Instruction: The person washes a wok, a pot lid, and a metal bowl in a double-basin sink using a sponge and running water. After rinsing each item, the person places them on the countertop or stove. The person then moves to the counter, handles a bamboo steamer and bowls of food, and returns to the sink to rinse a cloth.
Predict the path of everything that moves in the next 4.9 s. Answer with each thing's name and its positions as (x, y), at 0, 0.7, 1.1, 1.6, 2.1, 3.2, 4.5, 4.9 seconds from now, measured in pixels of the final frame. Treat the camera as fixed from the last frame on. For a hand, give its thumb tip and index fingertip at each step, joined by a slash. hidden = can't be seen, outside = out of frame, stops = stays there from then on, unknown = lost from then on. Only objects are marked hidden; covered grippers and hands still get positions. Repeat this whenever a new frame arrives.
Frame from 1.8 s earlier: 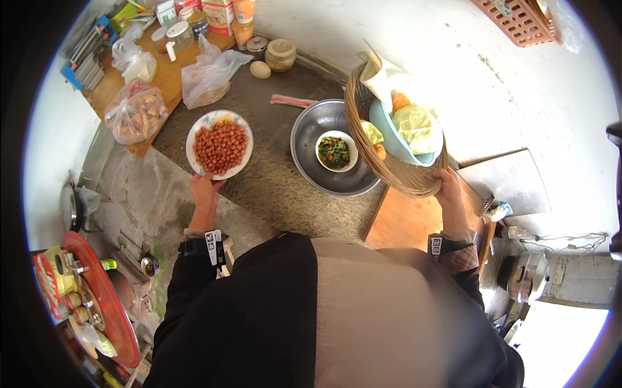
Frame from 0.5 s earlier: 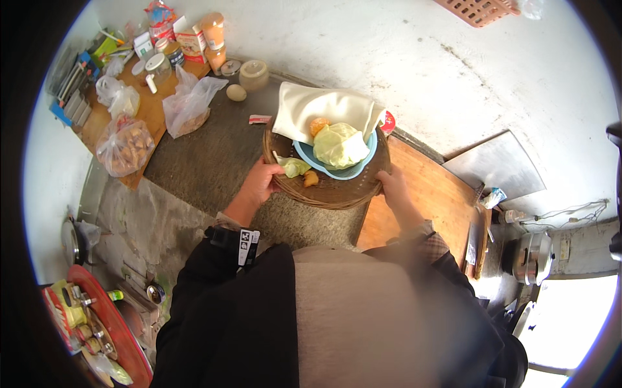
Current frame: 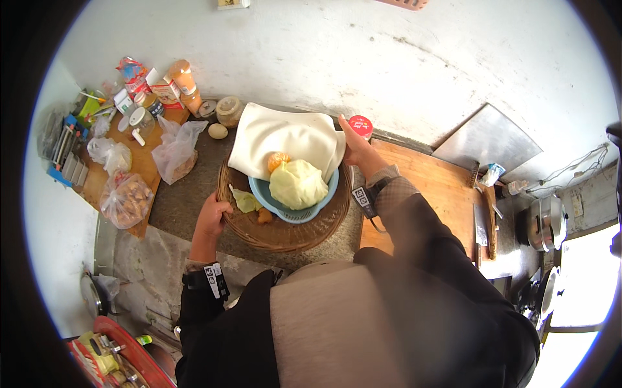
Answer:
round woven bamboo basket: (285, 199) (263, 216) (251, 221) (247, 247) (220, 233) (212, 244) (206, 256) (172, 280)
blue colander with cabbage: (294, 185) (268, 200) (258, 203) (251, 234) (224, 216) (217, 211) (221, 178) (221, 178)
cream folded cloth sheet: (285, 138) (235, 145) (224, 190) (213, 226) (194, 205) (188, 196) (203, 164) (203, 164)
cabbage leaf and ginger scraps: (251, 205) (231, 226) hidden hidden hidden (197, 255) (196, 288) (236, 223)
left hand: (229, 208)/(234, 191) (207, 232)/(211, 214) (204, 240)/(200, 224) (204, 271)/(198, 256) (196, 266)/(187, 253) (189, 267)/(178, 251) (189, 308)/(173, 289) (154, 319)/(137, 303)
right hand: (337, 120)/(320, 132) (270, 156)/(257, 158) (255, 154)/(244, 143) (238, 201)/(237, 193) (248, 169)/(246, 158) (234, 222)/(228, 208) (203, 284)/(194, 272) (235, 227)/(242, 223)

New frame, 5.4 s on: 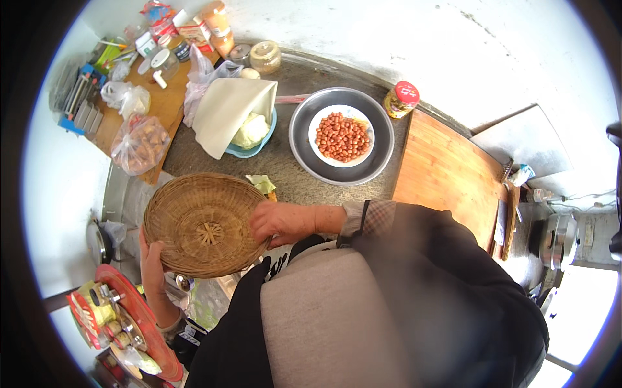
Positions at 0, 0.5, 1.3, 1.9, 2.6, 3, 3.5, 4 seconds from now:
round woven bamboo basket: (207, 226) (307, 180) (350, 133) (342, 131) (354, 106) (351, 114) (367, 115) (367, 115)
left hand: (153, 238)/(145, 220) (216, 181)/(232, 176) (296, 106)/(282, 105) (295, 128)/(294, 139) (283, 103)/(297, 119) (278, 96)/(283, 114) (287, 137)/(286, 147) (440, 225)/(436, 228)
right hand: (273, 249)/(260, 242) (346, 148)/(330, 149) (390, 136)/(383, 137) (387, 138)/(393, 138) (375, 107)/(378, 109) (398, 161)/(393, 159) (421, 281)/(417, 278) (443, 296)/(441, 294)

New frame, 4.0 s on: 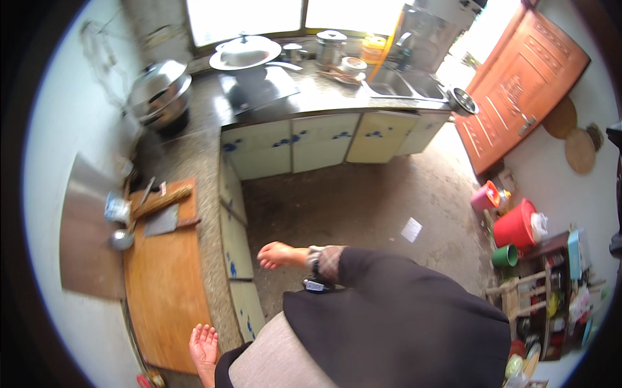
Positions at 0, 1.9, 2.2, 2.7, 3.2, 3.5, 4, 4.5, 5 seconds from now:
cleaver with wooden handle: (166, 221) (250, 152) (273, 159) (213, 186) (161, 269) (156, 260) (171, 272) hidden hidden
bamboo pot brush: (161, 202) (296, 114) (335, 144) (294, 131) (170, 208) (168, 230) (168, 230) hidden hidden
left hand: (193, 329)/(199, 326) (225, 178)/(224, 178) (242, 171)/(241, 171) (199, 226)/(197, 226) (185, 275)/(190, 281) (172, 265)/(180, 269) (144, 221)/(140, 214) (133, 192)/(131, 193) (206, 87)/(208, 82)
right hand: (258, 257)/(258, 259) (333, 153)/(329, 134) (349, 159)/(345, 151) (320, 142)/(319, 132) (196, 204)/(192, 199) (213, 207)/(208, 206) (305, 175)/(304, 174) (389, 210)/(389, 210) (411, 179)/(410, 177)

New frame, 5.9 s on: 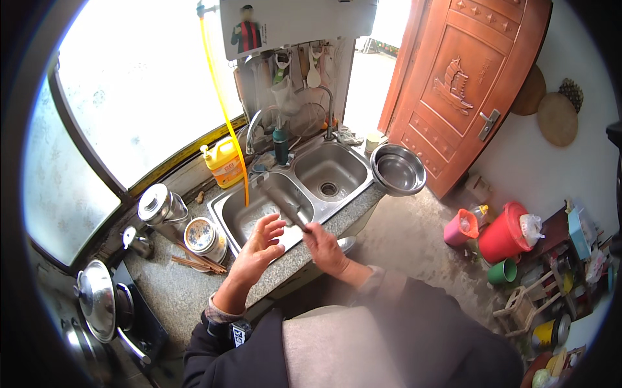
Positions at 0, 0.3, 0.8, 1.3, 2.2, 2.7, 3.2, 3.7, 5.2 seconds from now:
metal skimmer ladle: (284, 207) (336, 140) (333, 80) (327, 78) (332, 92) hidden hidden hidden hidden
nested steel basins: (398, 170) (398, 170) (398, 170) (398, 170) (398, 170) (394, 179) (376, 171) (289, 213) (191, 316)
left hand: (281, 250)/(279, 219) (219, 255)/(216, 243) (211, 317)/(199, 312) (228, 332)/(218, 329) (217, 283)/(215, 277) (239, 237)/(238, 234) (259, 257)/(259, 254) (257, 331)/(256, 328) (197, 261)/(188, 270)
right hand: (305, 235)/(306, 229) (337, 153)/(337, 156) (330, 80)/(331, 83) (323, 71)/(324, 75) (356, 100)/(358, 98) (419, 186)/(417, 190) (403, 187)/(403, 187) (323, 205)/(324, 206) (220, 213)/(223, 214)

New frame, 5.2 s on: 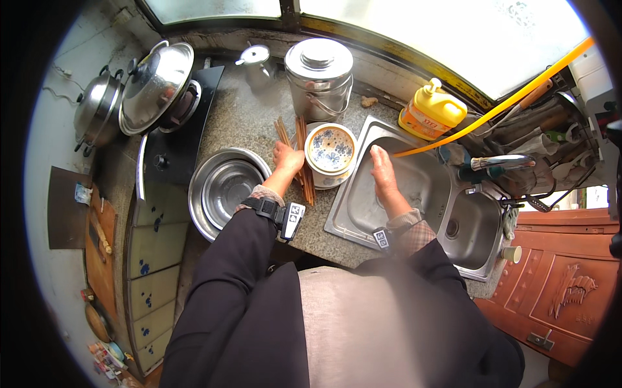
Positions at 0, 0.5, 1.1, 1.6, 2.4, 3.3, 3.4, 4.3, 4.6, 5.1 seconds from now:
nested steel basins: (231, 193) (231, 193) (231, 193) (231, 193) (231, 193) (229, 197) (228, 198) (242, 178) (245, 149) (242, 117)
bundle of wooden chopsticks: (298, 160) (301, 159) (276, 174) (211, 198) (210, 196) (202, 207) (201, 207) (214, 190) (221, 164) (223, 135)
stack of floral ceramic bowls: (330, 152) (330, 154) (303, 173) (226, 196) (229, 204) (225, 204) (225, 205) (242, 184) (246, 150) (246, 112)
left hand: (298, 150)/(279, 144) (303, 146)/(292, 141) (279, 169)/(274, 152) (218, 188)/(215, 180) (218, 193)/(212, 180) (210, 213)/(199, 193) (207, 214)/(193, 195) (222, 198)/(221, 200) (226, 174)/(225, 175) (219, 141)/(222, 143)
right hand: (372, 148)/(372, 146) (346, 139)/(348, 137) (329, 161)/(331, 148) (246, 191)/(244, 173) (253, 187)/(255, 163) (282, 190)/(287, 175) (284, 194)/(289, 185) (291, 177)/(294, 174) (303, 177)/(307, 174) (345, 212)/(342, 210)

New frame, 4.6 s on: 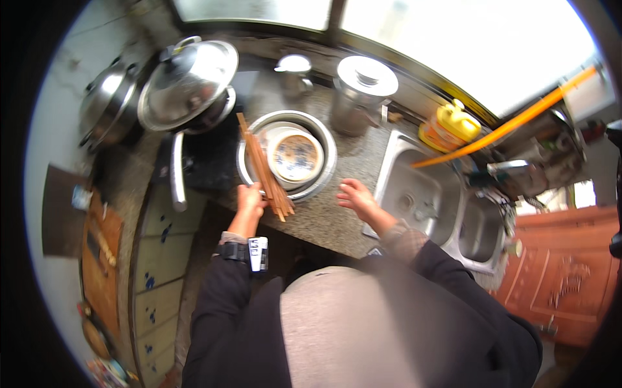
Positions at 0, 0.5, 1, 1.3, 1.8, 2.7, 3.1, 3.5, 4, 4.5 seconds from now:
nested steel basins: (287, 156) (279, 124) (284, 122) stops
bundle of wooden chopsticks: (265, 170) (263, 141) stops
stack of floral ceramic bowls: (294, 156) (287, 119) stops
blue and white dishcloth: hidden (464, 164) (464, 164) (466, 162) (393, 143) (339, 145) (335, 235) (465, 274) (512, 263) (515, 255)
left hand: (258, 181)/(255, 182) (246, 148)/(248, 150) (230, 154)/(236, 163) (210, 218)/(216, 223) (226, 260)/(230, 261) (225, 316)/(225, 314) (223, 265)/(226, 264) (310, 227)/(312, 224) (446, 230)/(443, 229) (495, 236)/(491, 232)
right hand: (342, 185)/(342, 183) (376, 217)/(371, 216) (442, 185)/(443, 184) (450, 168)/(456, 158) (402, 138)/(402, 131) (339, 144)/(337, 136) (323, 248)/(315, 240) (447, 278)/(448, 270) (494, 270)/(498, 261) (487, 255)/(485, 253)

